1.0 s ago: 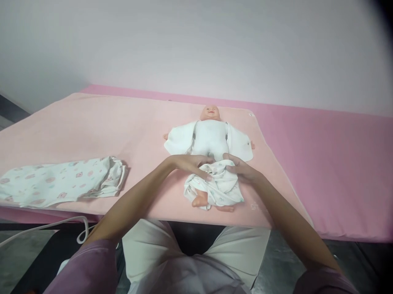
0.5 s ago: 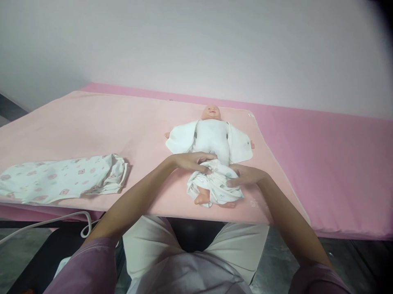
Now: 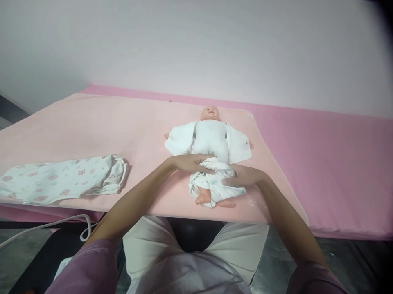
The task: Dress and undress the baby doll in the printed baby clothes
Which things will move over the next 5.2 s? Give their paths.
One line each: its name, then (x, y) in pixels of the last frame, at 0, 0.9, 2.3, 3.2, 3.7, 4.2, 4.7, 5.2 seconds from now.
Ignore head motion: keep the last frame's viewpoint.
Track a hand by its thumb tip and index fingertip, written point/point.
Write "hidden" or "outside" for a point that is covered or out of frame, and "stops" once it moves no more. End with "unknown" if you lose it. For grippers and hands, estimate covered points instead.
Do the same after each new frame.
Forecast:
white printed baby pants: (216, 180) (215, 177) (215, 175) (216, 174) (216, 177) (215, 176) (216, 176) (229, 205)
left hand: (214, 174)/(216, 171) (210, 171)/(218, 162) (209, 185)/(215, 179) (212, 167)/(220, 162) (212, 172)/(217, 168) (207, 183)/(214, 175) (219, 182)/(224, 169) (220, 199)/(229, 191)
right hand: (223, 185)/(214, 180) (223, 171)/(217, 174) (220, 164)/(216, 171) (224, 176)/(220, 178) (227, 187)/(215, 179) (225, 167)/(230, 180) (220, 168)/(216, 167) (237, 209)/(241, 203)

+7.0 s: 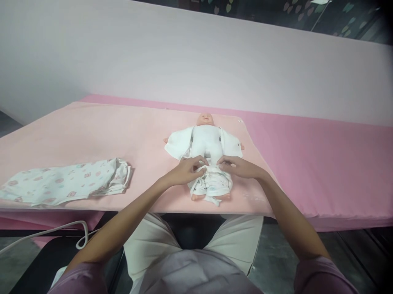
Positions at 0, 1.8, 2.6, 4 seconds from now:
white printed baby pants: (212, 182) (213, 175) (210, 169) (206, 158)
left hand: (207, 170)/(208, 167) (198, 168)/(200, 166) (194, 151)/(193, 153) (197, 132)/(193, 140)

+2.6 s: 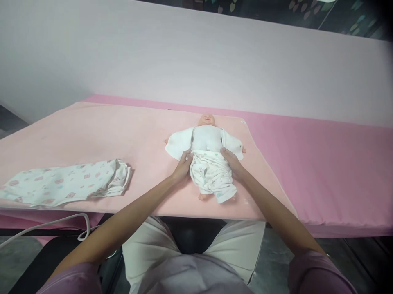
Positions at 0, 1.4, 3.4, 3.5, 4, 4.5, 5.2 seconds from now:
white printed baby pants: (211, 172) (207, 160) (201, 156) (200, 157) (200, 154) (197, 151) (199, 159)
baby doll: (207, 142) (207, 142) (203, 130) stops
left hand: (194, 153)/(194, 155) (198, 133)/(194, 141) (193, 129)/(195, 135) (192, 128)/(193, 133) (193, 124)/(192, 124) (188, 186)/(179, 180) (172, 190)/(171, 193)
right hand: (221, 149)/(221, 156) (218, 133)/(220, 141) unknown

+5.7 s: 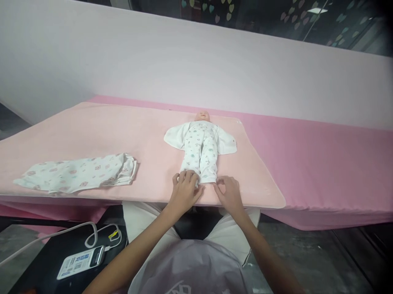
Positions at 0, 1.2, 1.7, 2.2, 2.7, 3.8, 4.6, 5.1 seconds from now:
white printed baby shirt: (179, 135) (180, 133) (181, 135) (204, 126) (198, 132) (201, 136) stops
left hand: (200, 185)/(198, 181) (185, 149)/(185, 154) (171, 139)/(165, 141) (196, 128)/(195, 128) (184, 144)/(184, 144) (204, 130)/(202, 133) stops
right hand: (216, 185)/(218, 183) (218, 152)/(216, 156) (229, 145)/(234, 147) unknown

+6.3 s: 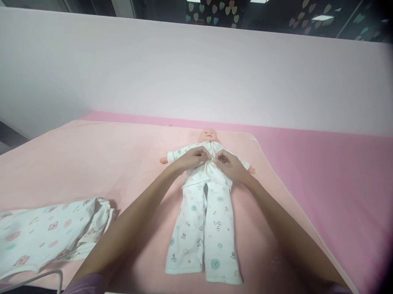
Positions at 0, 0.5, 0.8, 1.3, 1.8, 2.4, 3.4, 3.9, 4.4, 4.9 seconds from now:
left hand: (211, 160)/(209, 160) (211, 159)/(207, 160) (208, 152)/(206, 151) (209, 151)/(209, 153) (209, 150)/(209, 153) (212, 149)/(200, 153) (212, 146)/(203, 152) (214, 151)/(209, 150) (211, 150)/(209, 150) (207, 141)/(208, 141)
right hand: (214, 160)/(216, 162) (215, 156)/(216, 162) (217, 151)/(213, 148) (214, 149)/(213, 148) (214, 150)/(212, 144) (211, 152)/(215, 145) (214, 146)/(215, 151) (215, 146)/(216, 151) (215, 149)/(215, 150) (216, 143)/(216, 142)

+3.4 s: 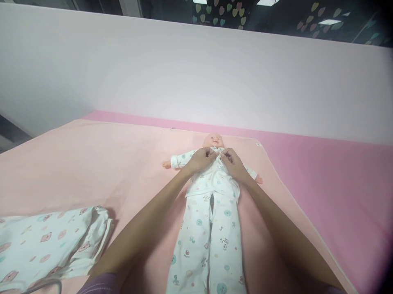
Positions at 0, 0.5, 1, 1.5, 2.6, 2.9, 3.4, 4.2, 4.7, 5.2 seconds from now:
left hand: (218, 153)/(209, 159) (221, 158)/(215, 157) (218, 158)/(215, 157) (213, 148)/(214, 147) (214, 147)/(215, 149) (217, 147)/(216, 149) (215, 148)/(214, 148) (215, 149)/(213, 148) (214, 151)/(214, 149) (215, 149)/(214, 146)
right hand: (221, 154)/(222, 158) (222, 154)/(222, 158) (221, 157)/(222, 158) (223, 150)/(222, 148) (218, 148)/(217, 151) (217, 149)/(217, 151) (218, 149)/(217, 150) (218, 149)/(219, 146) stops

